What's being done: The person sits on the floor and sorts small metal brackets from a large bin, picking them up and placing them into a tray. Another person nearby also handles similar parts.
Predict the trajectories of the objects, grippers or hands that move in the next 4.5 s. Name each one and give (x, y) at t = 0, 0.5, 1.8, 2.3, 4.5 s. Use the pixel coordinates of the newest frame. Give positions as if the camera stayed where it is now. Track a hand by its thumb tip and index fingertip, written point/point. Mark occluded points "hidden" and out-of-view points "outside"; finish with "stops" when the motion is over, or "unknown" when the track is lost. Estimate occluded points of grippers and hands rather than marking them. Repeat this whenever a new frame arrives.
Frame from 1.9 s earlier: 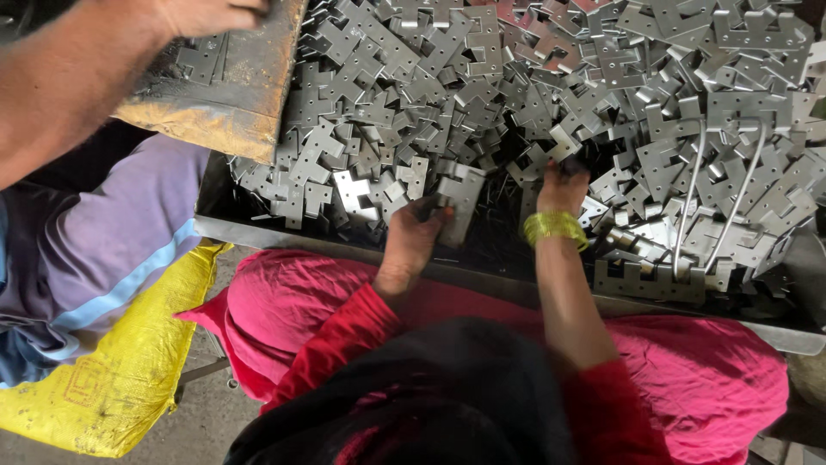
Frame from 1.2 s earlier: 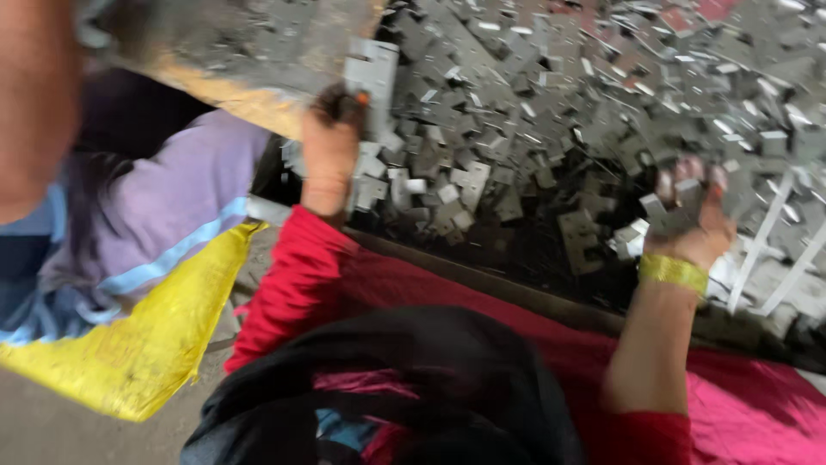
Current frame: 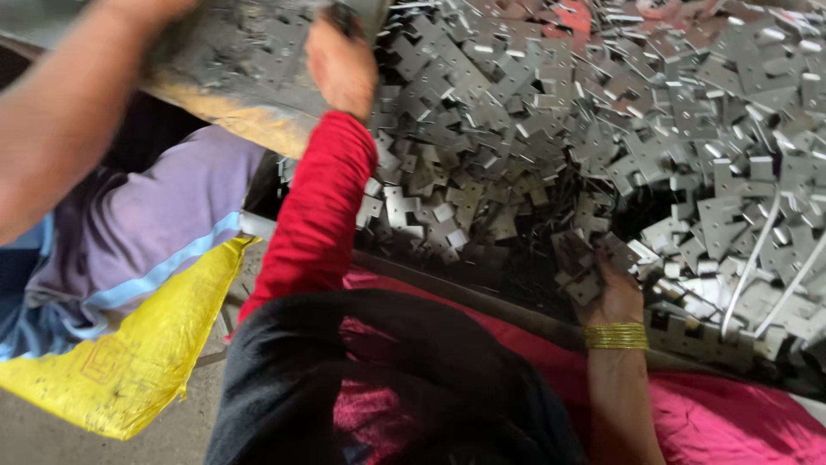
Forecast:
steel hinge: (359, 15) (329, 12) (329, 12) hidden hidden
steel hinge bracket: (591, 265) (605, 257) (584, 289) (605, 276) hidden
left hand: (351, 17)/(335, 14) (414, 84)/(430, 71) (581, 238)/(589, 218) (524, 244)/(521, 215) (323, 23)/outside
right hand: (600, 253)/(597, 242) (595, 254)/(591, 240) (550, 278)/(576, 235) (541, 238)/(534, 227) (584, 236)/(589, 231)

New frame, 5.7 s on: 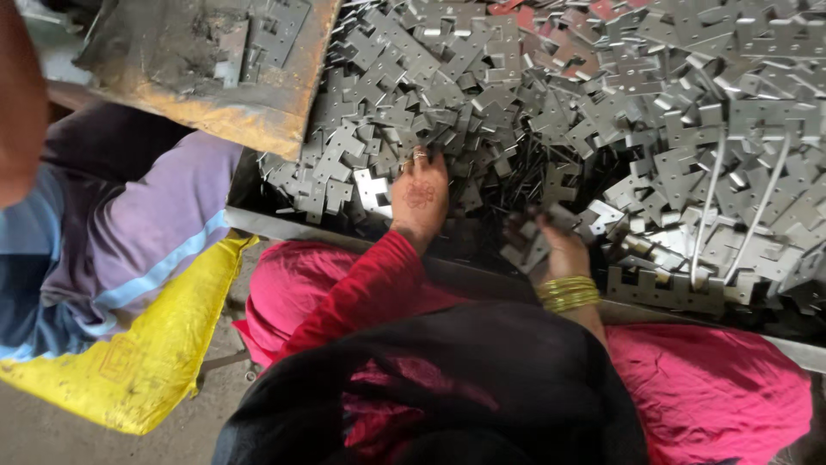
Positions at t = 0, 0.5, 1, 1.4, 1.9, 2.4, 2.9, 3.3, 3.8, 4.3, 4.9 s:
steel hinge bracket: (539, 238) (513, 229) (488, 220) (342, 88) (304, 77) (267, 66) (230, 54) stops
steel hinge bracket: hidden hidden hidden hidden hidden hidden hidden (553, 193) (513, 204) (512, 224) (508, 238)
left hand: (433, 176)/(432, 148) (536, 220)/(543, 183) (490, 224)/(483, 200) (348, 112)/(350, 104) (338, 50)/(329, 28) (429, 184)/(435, 160) (471, 222)/(478, 211) (483, 238)/(484, 236) (482, 193)/(484, 178) (516, 255)/(506, 174) (503, 289)/(510, 182)
right hand: (537, 215)/(531, 212) (574, 215)/(538, 203) (512, 193)/(506, 188) (544, 195)/(529, 178) (558, 213)/(534, 194) (560, 195)/(543, 189) (508, 219)/(518, 202) (542, 199)/(544, 191) (556, 196)/(536, 196) (531, 199)/(526, 197) (499, 234)/(500, 211)

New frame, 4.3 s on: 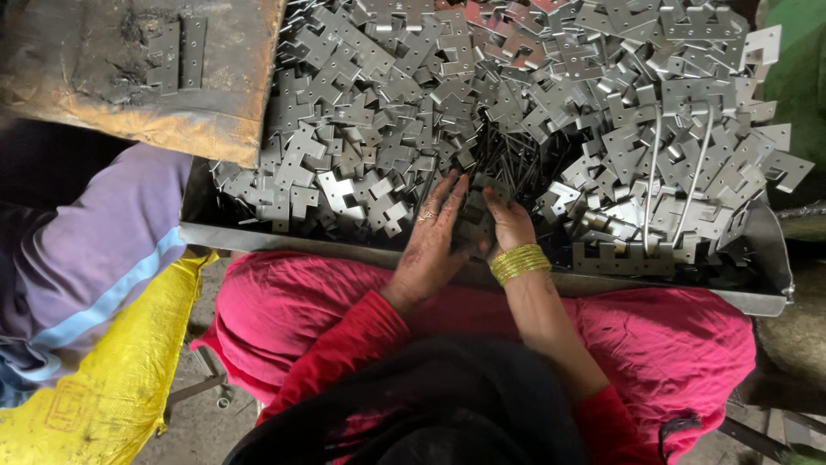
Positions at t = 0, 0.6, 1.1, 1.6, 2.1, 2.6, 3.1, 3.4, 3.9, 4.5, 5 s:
steel hinge bracket: (474, 220) (471, 234) (442, 207) (352, 147) (264, 41) (163, 38) hidden hidden hidden hidden hidden
steel hinge bracket: hidden hidden hidden hidden (530, 203) (562, 146) (517, 181) (498, 195) (511, 208) (517, 195) (483, 212)
left hand: (480, 249)/(463, 171) (471, 284)/(467, 179) (431, 221)/(432, 213) (345, 170)/(347, 164) (258, 63)/(266, 64) (151, 33)/(121, 34) (368, 177)/(365, 161) (434, 196)/(437, 180) (434, 190)/(441, 183) (446, 130)/(452, 114) (498, 190)/(501, 173)
right hand: (490, 193)/(485, 191) (463, 230)/(461, 207) (498, 195)/(503, 171) (545, 209)/(542, 199) (537, 191)/(537, 190) (608, 134)/(594, 130) (461, 230)/(471, 220) (491, 207)/(507, 202) (508, 202)/(507, 195) (507, 200)/(510, 192) (501, 191)/(488, 193)

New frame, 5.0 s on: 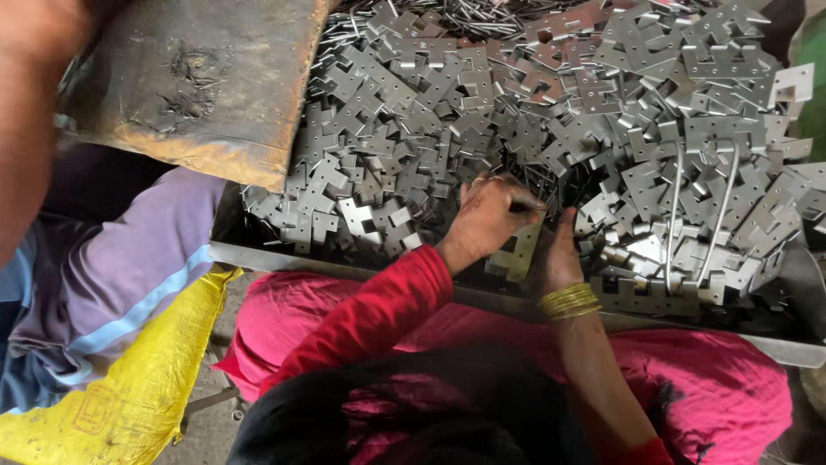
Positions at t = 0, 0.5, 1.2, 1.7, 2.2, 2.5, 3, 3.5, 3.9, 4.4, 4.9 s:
steel hinge bracket: (519, 245) (447, 215) (246, 88) (221, 63) (253, 63) (253, 63) (253, 63) hidden hidden hidden hidden
steel hinge bracket: hidden hidden hidden (547, 212) (637, 215) (552, 245) (565, 249) (537, 255) (512, 241) (482, 232) (413, 205)
left hand: (530, 217)/(534, 200) (430, 222)/(431, 216) (250, 102)/(250, 98) (209, 75)/(171, 60) (472, 237)/(478, 226) (491, 214)/(495, 201) (510, 179)/(514, 164) (480, 179)/(475, 171) (464, 211)/(463, 187) (476, 238)/(471, 222) (406, 212)/(403, 198)
right hand: (531, 216)/(517, 216) (562, 197)/(552, 183) (527, 221)/(521, 201) (564, 210)/(584, 178) (681, 210)/(666, 186) (573, 222)/(550, 224) (567, 239)/(565, 226) (532, 242)/(525, 230) (539, 220)/(514, 221) (496, 212)/(489, 213) (568, 181)/(577, 170)

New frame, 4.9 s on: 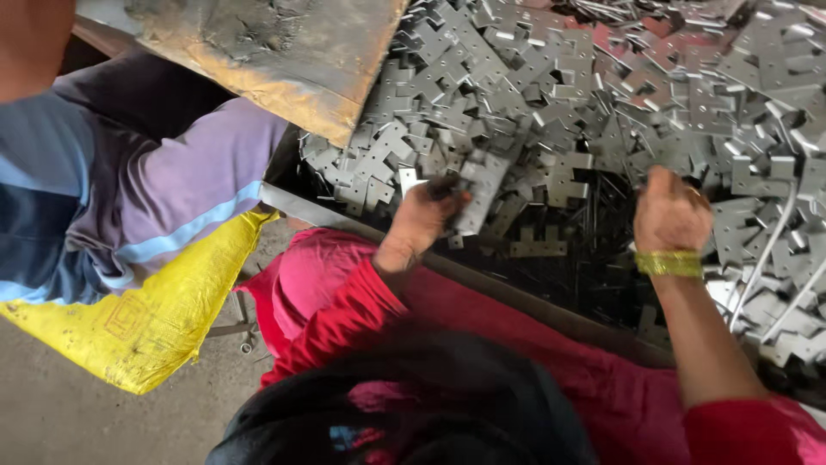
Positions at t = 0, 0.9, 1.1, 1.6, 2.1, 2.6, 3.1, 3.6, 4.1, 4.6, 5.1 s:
steel hinge bracket: (480, 187) (326, 17) (326, 17) (326, 17) (326, 17) (326, 17) (326, 17) (326, 17) (326, 17) hidden hidden
steel hinge bracket: hidden (628, 233) (702, 217) (580, 220) (594, 239) (564, 231) (464, 165) (349, 71) outside hidden hidden
steel hinge bracket: (538, 243) (538, 243) (551, 232) (523, 195) (543, 187) (540, 219) (444, 158) hidden hidden hidden hidden
steel hinge bracket: hidden hidden hidden hidden hidden hidden (577, 169) (617, 223) (638, 196) (653, 177) (634, 224)
left hand: (464, 194)/(461, 179) (505, 204)/(520, 197) (537, 228)/(541, 216) (513, 200)/(518, 188) (541, 176)/(546, 158) (553, 224)/(542, 194) (445, 176)/(445, 167) outside (344, 68)/(333, 29) (628, 185)/(620, 165) (597, 216)/(623, 206)
right hand: (641, 189)/(655, 179) (624, 249)/(624, 248) (682, 211)/(676, 205) (595, 220)/(592, 213) (589, 215)/(581, 214) (575, 211)/(559, 213) (563, 182)/(584, 182) (610, 228)/(626, 215) (641, 208)/(650, 192) (665, 186)/(669, 175) (678, 196)/(631, 191)

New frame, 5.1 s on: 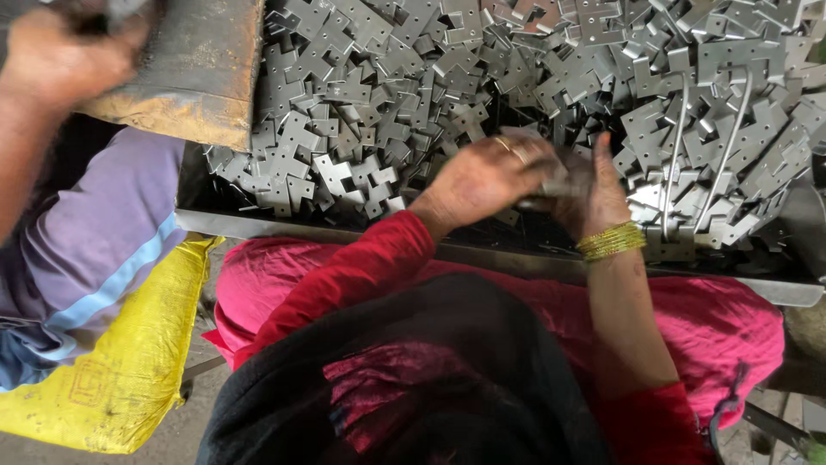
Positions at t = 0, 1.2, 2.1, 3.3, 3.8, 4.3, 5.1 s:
steel hinge bracket: (561, 181) (407, 150) hidden hidden hidden hidden hidden
steel hinge bracket: hidden hidden (524, 184) (479, 165) (447, 188) (165, 46) (167, 59)
left hand: (524, 181)/(547, 166) (410, 157)/(403, 147) (372, 163)/(358, 135) (448, 176)/(446, 163) (440, 194)/(431, 175) (169, 54)/(147, 39) (376, 145)/(371, 136)
right hand: (595, 144)/(554, 148) (526, 190)/(543, 204) (545, 189)/(546, 184) (495, 172)/(493, 170) (482, 159)/(482, 152) (510, 152)/(546, 132) (482, 182)/(498, 179)

